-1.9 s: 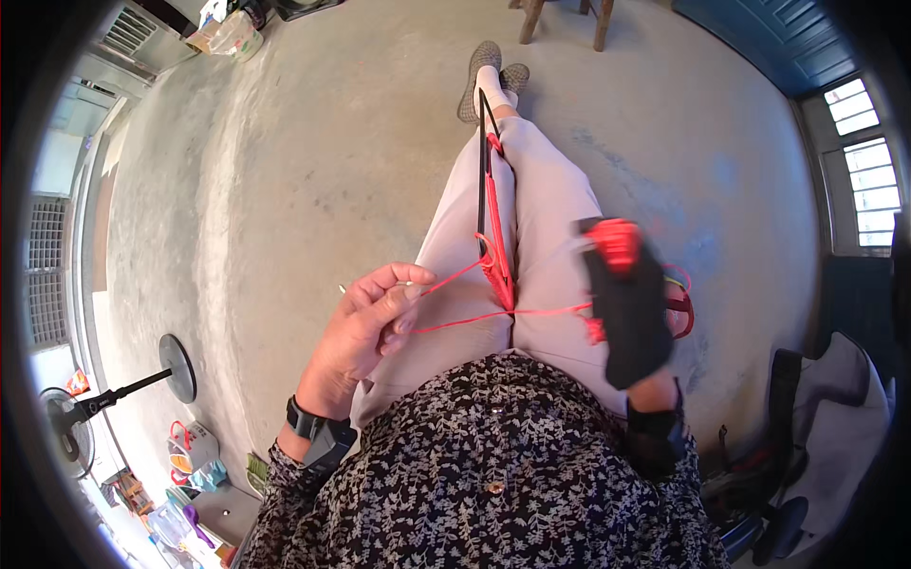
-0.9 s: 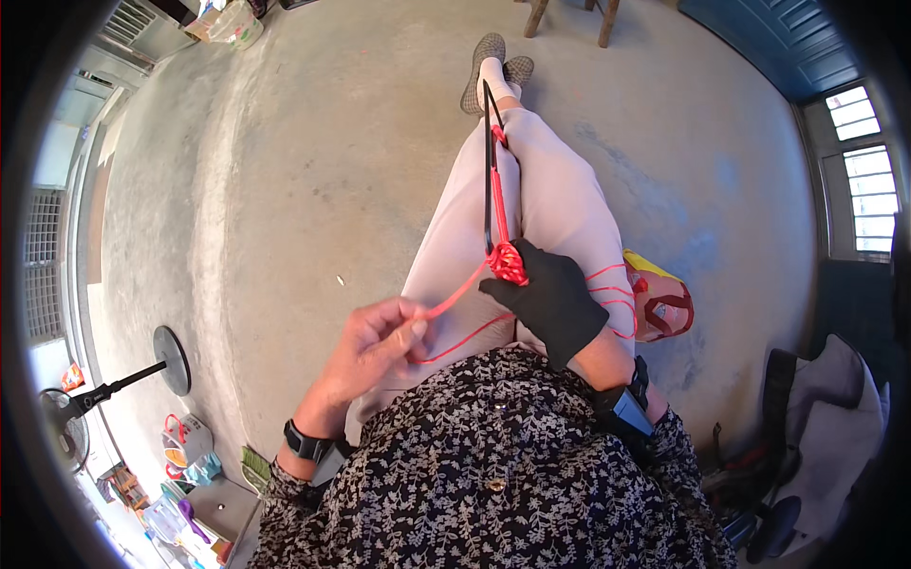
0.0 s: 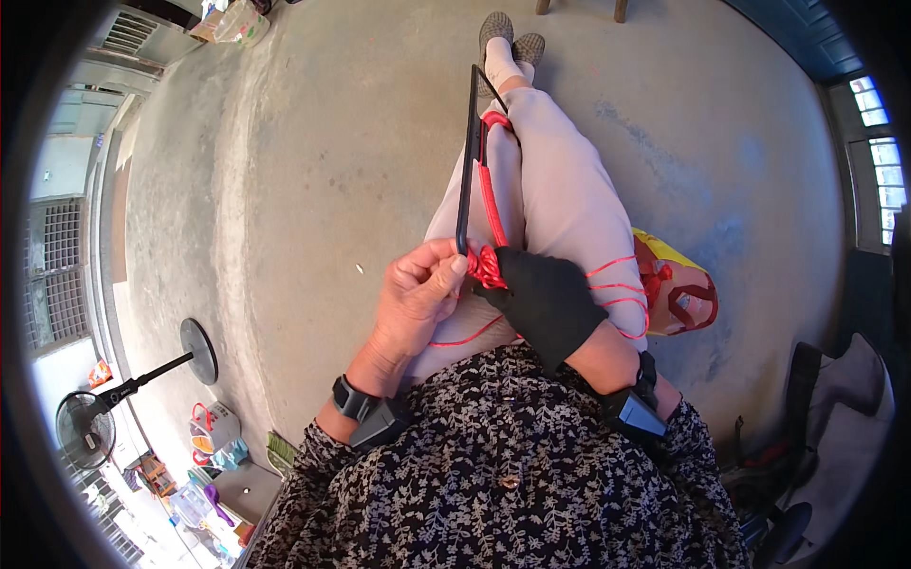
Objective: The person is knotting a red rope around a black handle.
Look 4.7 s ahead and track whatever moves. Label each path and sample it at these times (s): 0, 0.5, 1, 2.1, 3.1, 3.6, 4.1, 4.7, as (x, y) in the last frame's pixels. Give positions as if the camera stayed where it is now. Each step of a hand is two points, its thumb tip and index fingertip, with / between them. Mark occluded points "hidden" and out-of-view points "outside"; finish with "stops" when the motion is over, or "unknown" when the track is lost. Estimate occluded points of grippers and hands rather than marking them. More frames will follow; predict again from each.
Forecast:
red rope bundle: (487, 266) (486, 268) (678, 247) (330, 252) (482, 243) (393, 197) (576, 215) (638, 288)
black hanger-shaped handle partly wrapped in red: (477, 182) (475, 186) (478, 195) (478, 195) (499, 183) stops
left hand: (461, 260)/(475, 251) (466, 272)/(469, 260) (446, 310)/(448, 324) (253, 238)/(297, 214) (512, 267)/(488, 239) (394, 228)/(391, 204) (453, 254)/(446, 204) (356, 246)/(411, 245)
right hand: (490, 285)/(497, 271) (491, 279)/(499, 271) (715, 163)/(691, 161) (549, 196)/(577, 144) (600, 340)/(574, 339) (546, 245)/(548, 244) (603, 189)/(586, 187) (671, 227)/(633, 240)

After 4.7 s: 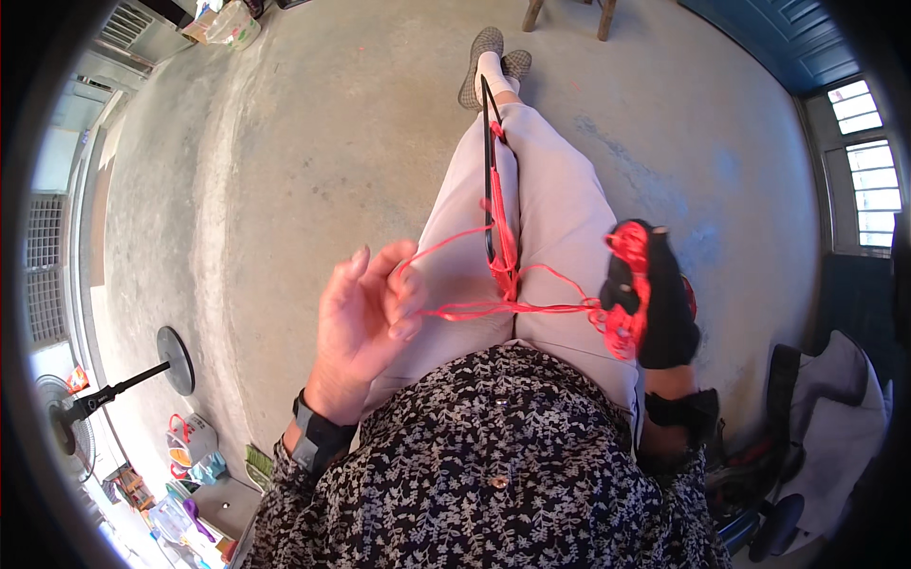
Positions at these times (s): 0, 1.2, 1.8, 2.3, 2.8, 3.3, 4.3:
red rope bundle: (626, 284) (601, 244) (433, 237) (205, 283) (459, 238) (404, 208) (497, 222)
left hand: (352, 245)/(407, 246) (396, 236)/(409, 177) (390, 213)/(416, 219) (145, 247)/(177, 225) (489, 269)/(470, 232) (399, 227)/(397, 200) (468, 241)/(468, 208)
right hand: (655, 229)/(618, 243) (603, 197)/(609, 185) (546, 208)/(554, 177) (557, 226)/(540, 233) (608, 312)/(602, 319) (552, 220)/(547, 210) (526, 222)/(517, 212)

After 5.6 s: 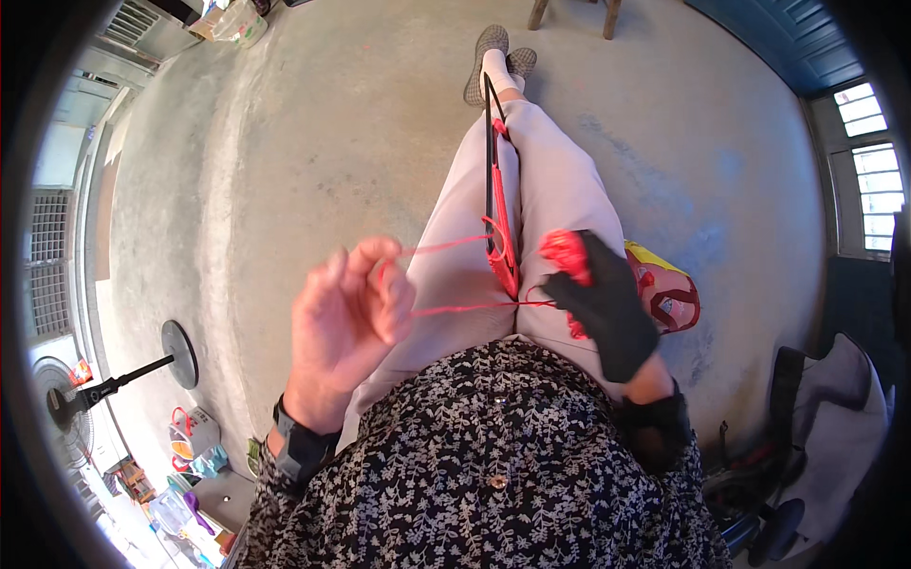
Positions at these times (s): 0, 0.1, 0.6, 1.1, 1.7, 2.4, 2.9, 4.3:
red rope bundle: (567, 263) (510, 260) (493, 261) (534, 199) (280, 276) (461, 226) (362, 214) (496, 282)
left hand: (324, 249)/(391, 251) (350, 289)/(394, 285) (374, 400)/(383, 399) (459, 232)/(470, 211) (217, 191)/(239, 197) (493, 268)/(481, 233) (356, 204)/(357, 177) (387, 320)/(408, 325)
right hand: (546, 272)/(554, 241) (493, 285)/(512, 246) (482, 277)/(501, 256) (530, 215)/(541, 198) (502, 210)/(526, 155) (579, 249)/(556, 260) (592, 183)/(575, 163) (477, 284)/(497, 258)

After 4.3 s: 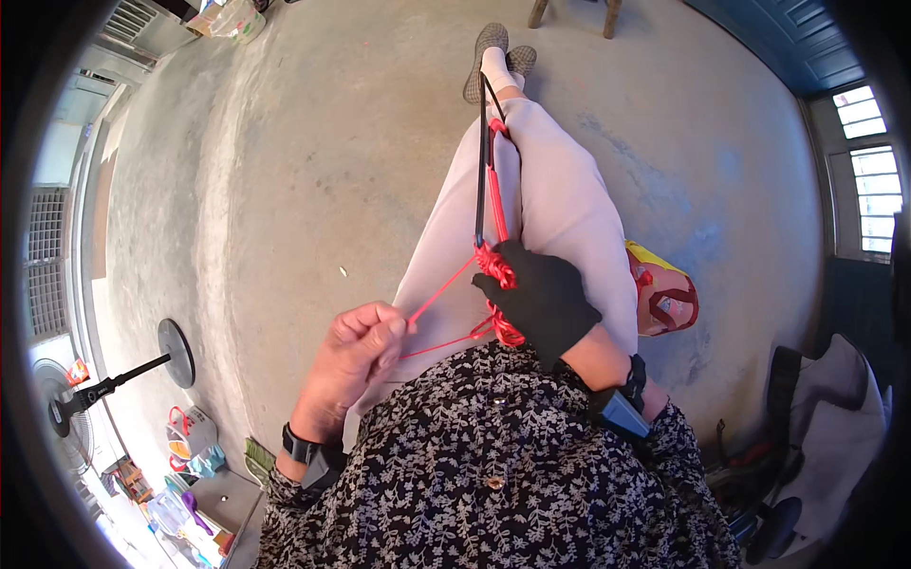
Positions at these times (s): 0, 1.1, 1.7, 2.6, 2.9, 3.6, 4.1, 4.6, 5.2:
red rope bundle: (497, 282) (482, 291) (691, 215) (433, 234) (145, 339) (453, 238) (394, 228) (532, 212) (666, 261)
left hand: (389, 320)/(409, 325) (458, 264)/(466, 263) (446, 300)/(457, 324) (398, 220)/(419, 223) (96, 267)/(116, 301) (495, 277)/(482, 244) (406, 240)/(404, 215) (437, 306)/(463, 230) outside
right hand: (478, 283)/(497, 257) (492, 313)/(486, 272) (739, 181)/(712, 170) (552, 199)/(555, 168) (457, 240)/(449, 181) (560, 238)/(550, 245) (561, 220)/(547, 195) (565, 232)/(562, 218) (701, 196)/(679, 190)

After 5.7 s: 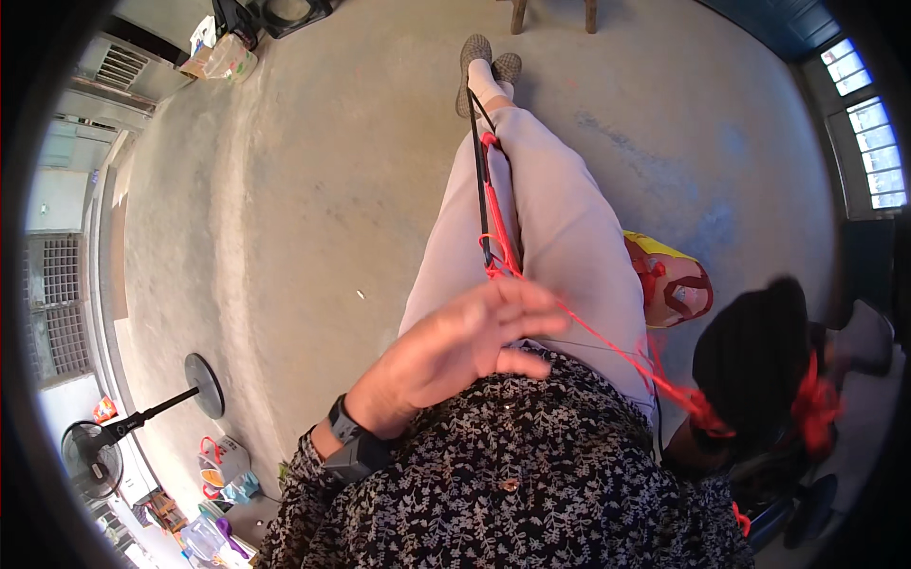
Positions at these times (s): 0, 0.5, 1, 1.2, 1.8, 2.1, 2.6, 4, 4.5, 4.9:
red rope bundle: (804, 405) (506, 276) (647, 241) (644, 218) (459, 245) (165, 347) (377, 275) (662, 361) (504, 282) (527, 259)
left hand: (490, 306)/(543, 309) (396, 321)/(421, 322) (420, 356)/(433, 369) (400, 262)/(432, 233) (446, 240)/(453, 230) (113, 300)/(122, 301) (395, 261)/(393, 247) (421, 215)/(509, 209) (373, 330)/(414, 327) (400, 367)/(410, 373)
right hand: (767, 238)/(752, 253) (492, 291)/(502, 261) (669, 170)/(646, 174) (650, 165)/(632, 166) (537, 215)/(536, 193) (462, 243)/(463, 188) (571, 210)/(535, 240) (746, 204)/(712, 230) (487, 295)/(499, 267) (515, 266)/(524, 246)

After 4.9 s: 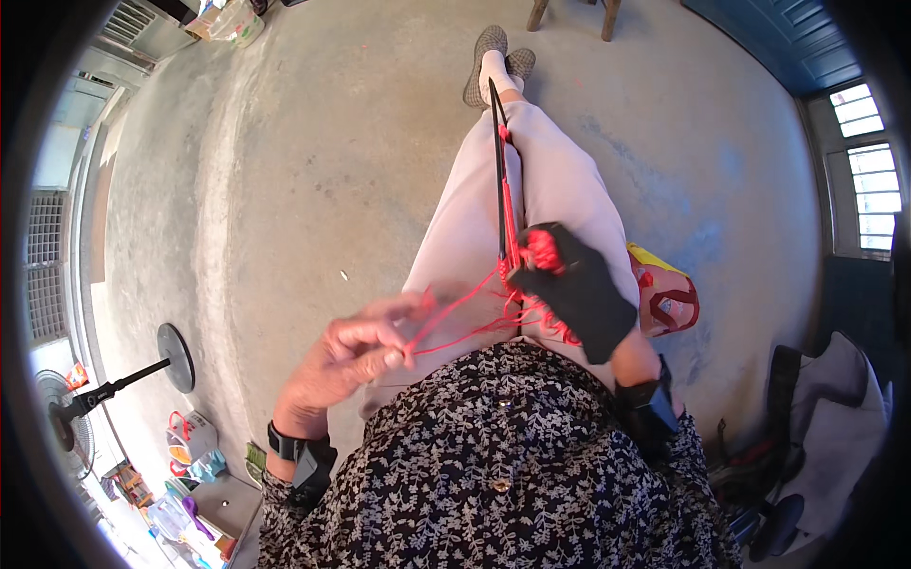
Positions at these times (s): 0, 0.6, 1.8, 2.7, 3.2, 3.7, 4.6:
red rope bundle: (539, 256) (516, 241) (429, 234) (456, 226) (754, 337) (542, 278) (653, 206)
left hand: (402, 353)/(410, 360) (500, 255)/(506, 236) (453, 256)/(444, 224) (468, 253)/(482, 230) (498, 246)/(542, 232) (410, 251)/(449, 250) (429, 238)/(460, 215)
right hand: (524, 261)/(533, 242) (524, 228)/(526, 212) (579, 222)/(559, 232) (523, 262)/(517, 237) (819, 301)/(810, 249) (512, 298)/(530, 257) (702, 191)/(687, 178)

